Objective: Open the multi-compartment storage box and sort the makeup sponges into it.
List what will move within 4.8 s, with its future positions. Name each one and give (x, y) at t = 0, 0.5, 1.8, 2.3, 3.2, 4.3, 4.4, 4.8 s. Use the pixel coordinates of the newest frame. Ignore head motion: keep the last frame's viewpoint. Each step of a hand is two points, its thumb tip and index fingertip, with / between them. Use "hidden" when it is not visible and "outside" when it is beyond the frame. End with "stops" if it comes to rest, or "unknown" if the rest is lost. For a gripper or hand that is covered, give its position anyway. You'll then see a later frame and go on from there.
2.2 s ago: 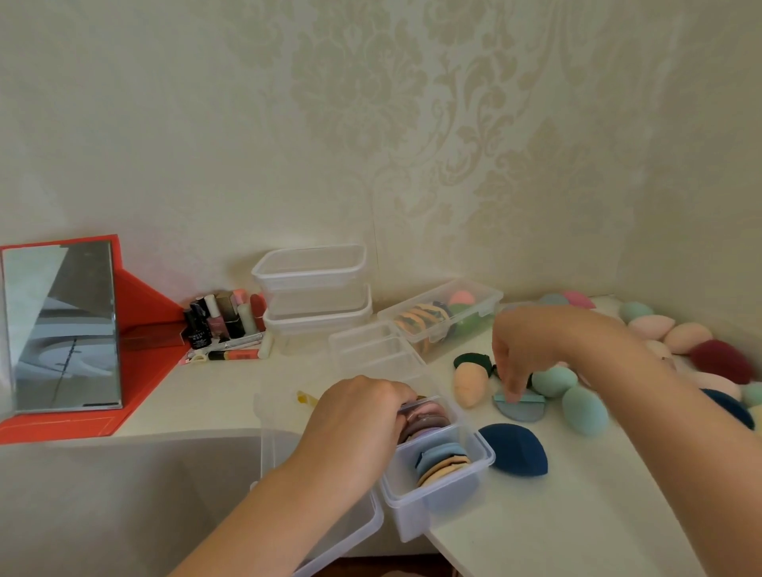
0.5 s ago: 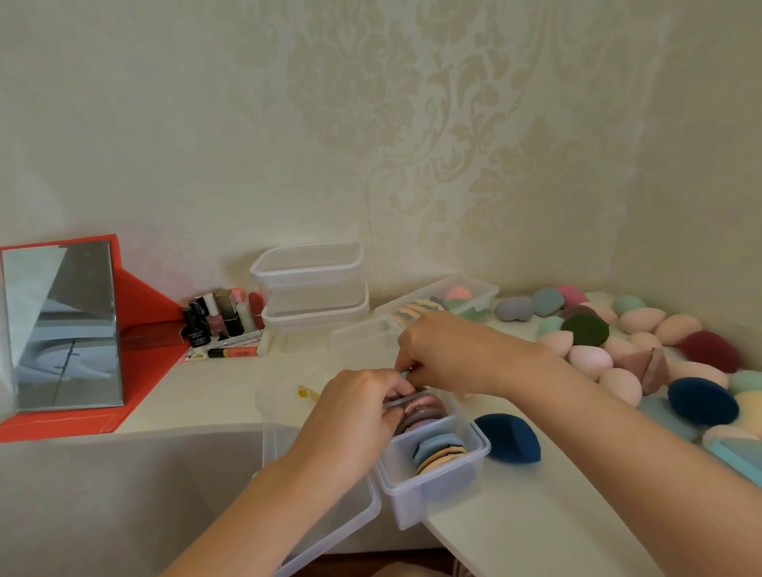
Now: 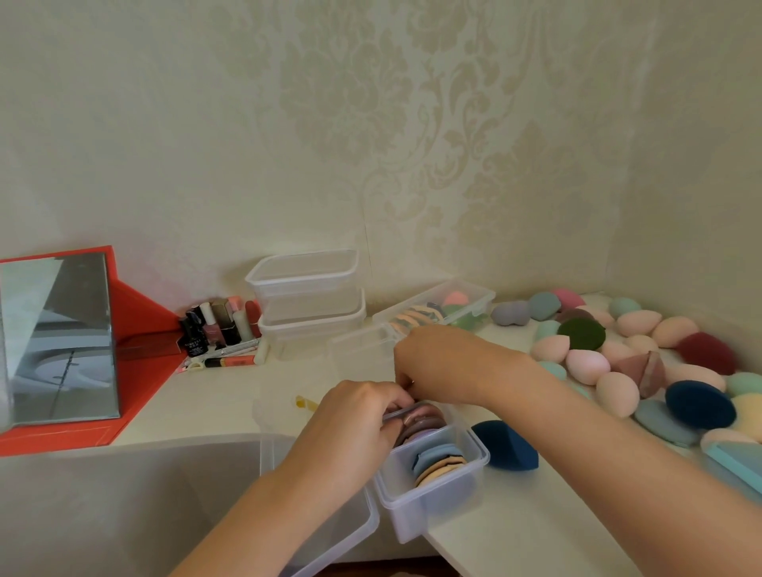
light blue round puff: hidden hidden (391, 375) (400, 381) (417, 394) stops
dark green puff with black ribbon: hidden hidden hidden (491, 353) (500, 366) hidden hidden hidden
clear multi-compartment storage box: (407, 424) (426, 426) (412, 431) (408, 433) (417, 431) stops
left hand: (409, 408)/(426, 398) (425, 399)/(422, 383) (419, 473)/(413, 436) (414, 471)/(413, 438) (419, 432)/(433, 421) (401, 417)/(428, 408) (393, 386)/(409, 387) (427, 374)/(421, 394)
right hand: (407, 377)/(423, 391) (425, 396)/(443, 411) (403, 391)/(401, 393) (389, 386)/(376, 394) (499, 378)/(512, 365) (405, 376)/(397, 383) (406, 378)/(402, 386) (458, 329)/(461, 336)

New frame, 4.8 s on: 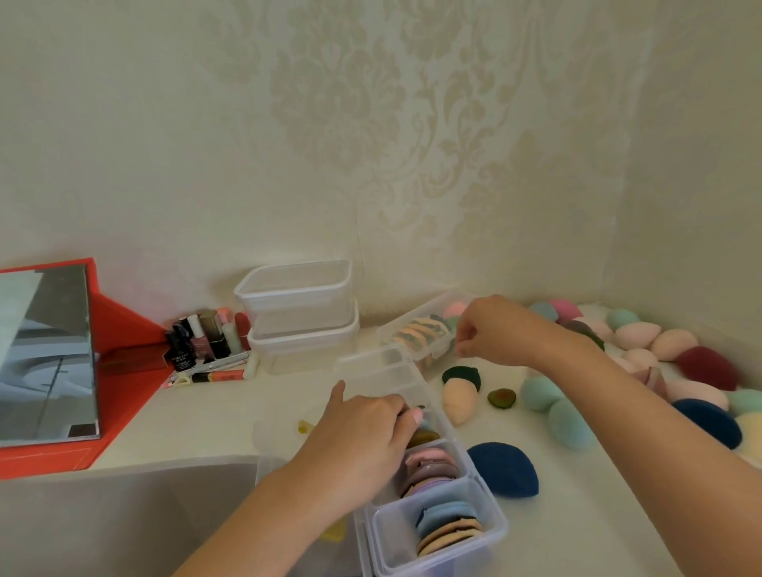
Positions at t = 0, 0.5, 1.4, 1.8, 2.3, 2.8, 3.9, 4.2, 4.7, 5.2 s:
dark teal round puff: (461, 377) (461, 370) (398, 376) (399, 375) (402, 404) hidden hidden hidden hidden hidden
olive green round puff: (588, 335) (588, 335) (588, 335) (588, 335) (588, 335) (588, 335) (512, 311) (401, 355) (411, 401) (397, 409)
left hand: (422, 395)/(416, 415) (427, 395)/(425, 410) (432, 393)/(416, 391) (422, 400)/(421, 408) (396, 390)/(399, 394) (397, 392)/(411, 396) (422, 412)/(418, 411) (423, 417)/(413, 423) (418, 398)/(414, 426) (406, 399)/(405, 389)
right hand: (454, 345)/(457, 351) (457, 368)/(461, 368) (403, 368)/(395, 362) (404, 367)/(398, 360) (398, 398)/(390, 400) (411, 390)/(402, 409) (509, 307)/(489, 294) (399, 346)/(386, 338) (402, 397)/(394, 392) (404, 374)/(418, 381)

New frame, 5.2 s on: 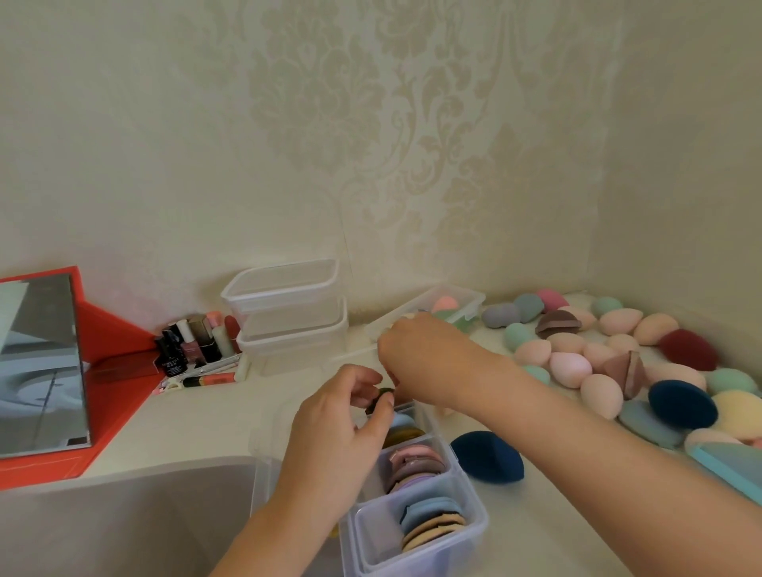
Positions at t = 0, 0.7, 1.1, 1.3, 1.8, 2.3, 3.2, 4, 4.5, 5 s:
grey-blue round puff: (650, 425) (650, 425) (650, 425) (650, 425) (650, 425) hidden hidden (393, 332) (383, 381) (382, 397)
left hand: (392, 392)/(390, 382) (404, 389)/(396, 402) (415, 391)/(399, 399) (420, 402)/(402, 424) (413, 396)/(389, 385) (402, 390)/(413, 381) (389, 381)/(390, 403) (405, 381)/(392, 363) (396, 375)/(398, 380) (391, 379)/(391, 406)
right hand: (390, 368)/(403, 374) (393, 384)/(378, 388) (397, 364)/(399, 379) (401, 366)/(403, 377) (394, 364)/(401, 380) (420, 356)/(424, 361) (617, 370)/(629, 368) (415, 331)/(411, 319) (396, 383)/(386, 368) (390, 389)/(373, 384)

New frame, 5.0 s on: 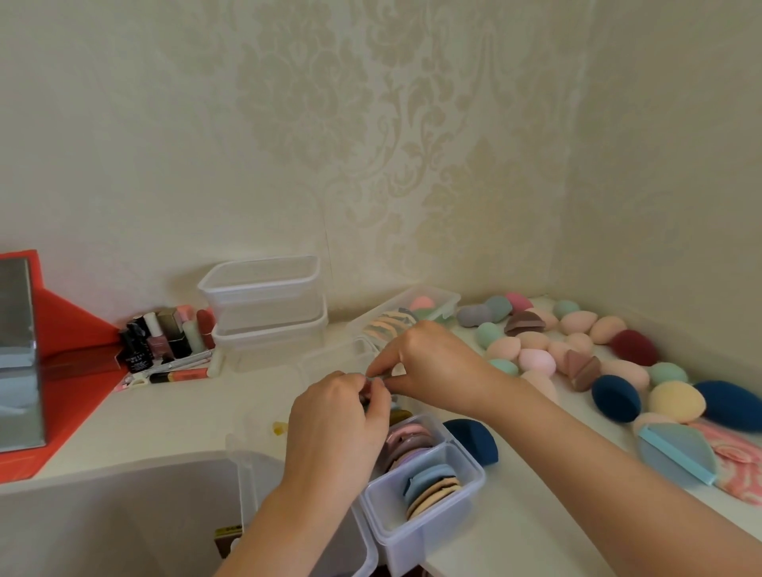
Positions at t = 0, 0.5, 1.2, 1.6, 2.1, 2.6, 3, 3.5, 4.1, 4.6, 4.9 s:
blue puff with turquoise ribbon: (676, 453) (676, 453) (676, 453) (676, 453) (676, 453) (676, 453) (676, 453) (676, 453) (668, 455) (662, 456) (611, 412)
clear multi-compartment storage box: (388, 431) (392, 433) (387, 447) (388, 448) (391, 442) (390, 444) (391, 445) (390, 446) (389, 445) (414, 454) (428, 450)
left hand: (379, 369)/(378, 395) (359, 376)/(368, 370) (367, 417)/(375, 409) (370, 415)/(388, 398) (377, 395)/(367, 371) (361, 399)/(378, 406) (364, 398)/(386, 395) (387, 408)/(381, 399) (407, 413)/(400, 395) (438, 417)/(427, 412) (450, 405)/(441, 406)
right hand: (375, 380)/(359, 376) (382, 385)/(397, 398) (376, 396)/(378, 387) (376, 382)/(401, 388) (387, 368)/(413, 370) (372, 381)/(378, 388) (389, 381)/(403, 399) (378, 421)/(393, 411) (509, 381)/(513, 387) (672, 425)/(650, 389) (614, 373)/(601, 367)

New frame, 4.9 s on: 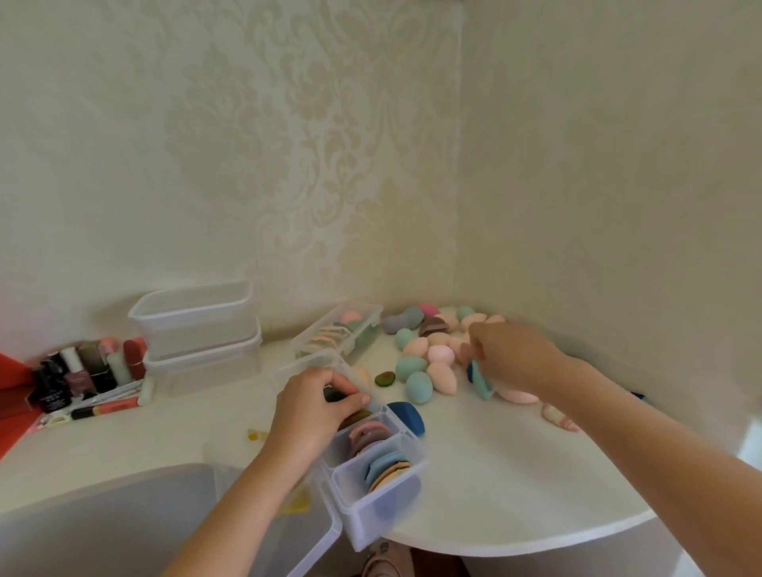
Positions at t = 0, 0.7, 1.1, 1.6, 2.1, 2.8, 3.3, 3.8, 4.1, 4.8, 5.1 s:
blue puff with turquoise ribbon: (480, 378) (315, 369) hidden hidden hidden hidden hidden hidden hidden hidden hidden
blue puff with navy lettered ribbon: (628, 412) (628, 412) (628, 412) hidden hidden (373, 333) (322, 374) hidden hidden hidden hidden
mauve round puff: (433, 326) (433, 326) (433, 326) (433, 326) (433, 326) (433, 326) (433, 326) (433, 326) (427, 329) (380, 293) (313, 350)
left hand: (369, 391)/(361, 393) (317, 392)/(313, 357) (320, 392)/(325, 377) (320, 391)/(322, 404) (317, 384)/(321, 394) (321, 389)/(330, 399) (321, 388)/(318, 392) (326, 383)/(323, 377) (326, 380)/(328, 363) (323, 385)/(329, 375) (324, 387)/(329, 377)
right hand: (483, 352)/(477, 350) (314, 361)/(314, 359) (337, 368)/(338, 376) (552, 384)/(544, 373) (578, 423)/(557, 390) (372, 312)/(363, 317) (323, 361)/(311, 362) (323, 363)/(323, 368) (427, 322)/(432, 312) (393, 290)/(379, 285) (315, 346)/(322, 345)

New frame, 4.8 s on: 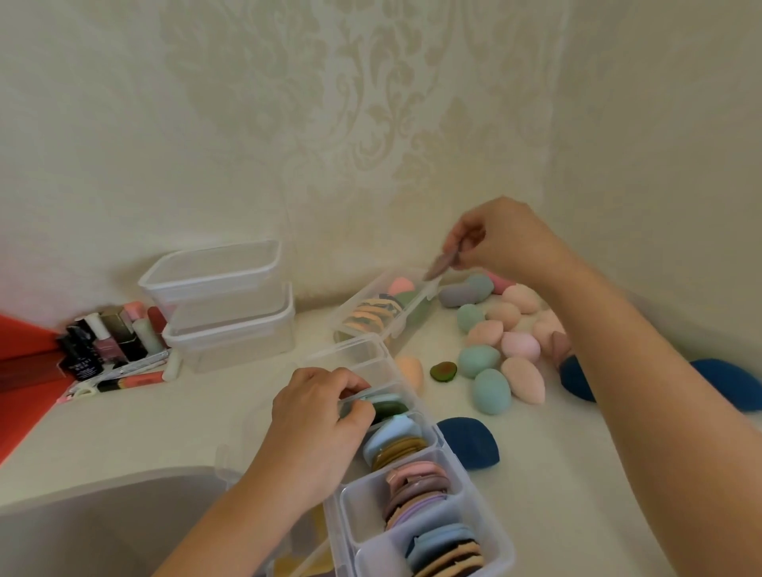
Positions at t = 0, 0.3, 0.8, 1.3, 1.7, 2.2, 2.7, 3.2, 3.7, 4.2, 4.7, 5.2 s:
mauve round puff: (443, 262) (350, 344) (358, 381) hidden hidden hidden (374, 399) (374, 399) (374, 399) (374, 399) hidden hidden
pink marbled puff: (712, 422) (712, 422) (712, 422) (712, 422) (712, 422) (712, 422) (706, 419) (660, 361) (430, 321) (364, 375) (370, 383) (377, 391)
clear multi-compartment storage box: (396, 459) (395, 459) (395, 459) (395, 460) (394, 459) (395, 453) (402, 461) (406, 460) (408, 465) (409, 470) (408, 467) (408, 464)
left hand: (364, 388)/(372, 374) (364, 390)/(372, 375) (363, 383)/(371, 370) (369, 390)/(375, 386) (371, 390)/(377, 388) (359, 386)/(364, 379) (372, 388)/(372, 373) (373, 388)/(376, 380) (378, 386)/(366, 380) (380, 384)/(380, 361) (374, 432)/(374, 430) (375, 384)/(375, 345)
right hand: (461, 258)/(442, 251) (353, 339)/(362, 337) (368, 347)/(378, 363) (365, 374)/(388, 388) (384, 360)/(382, 374) (723, 321)/(725, 332) (689, 450)/(704, 424) (701, 339)/(713, 354) (437, 314)/(448, 322) (374, 363)/(369, 362) (371, 363)/(387, 377) (482, 318)/(491, 321)

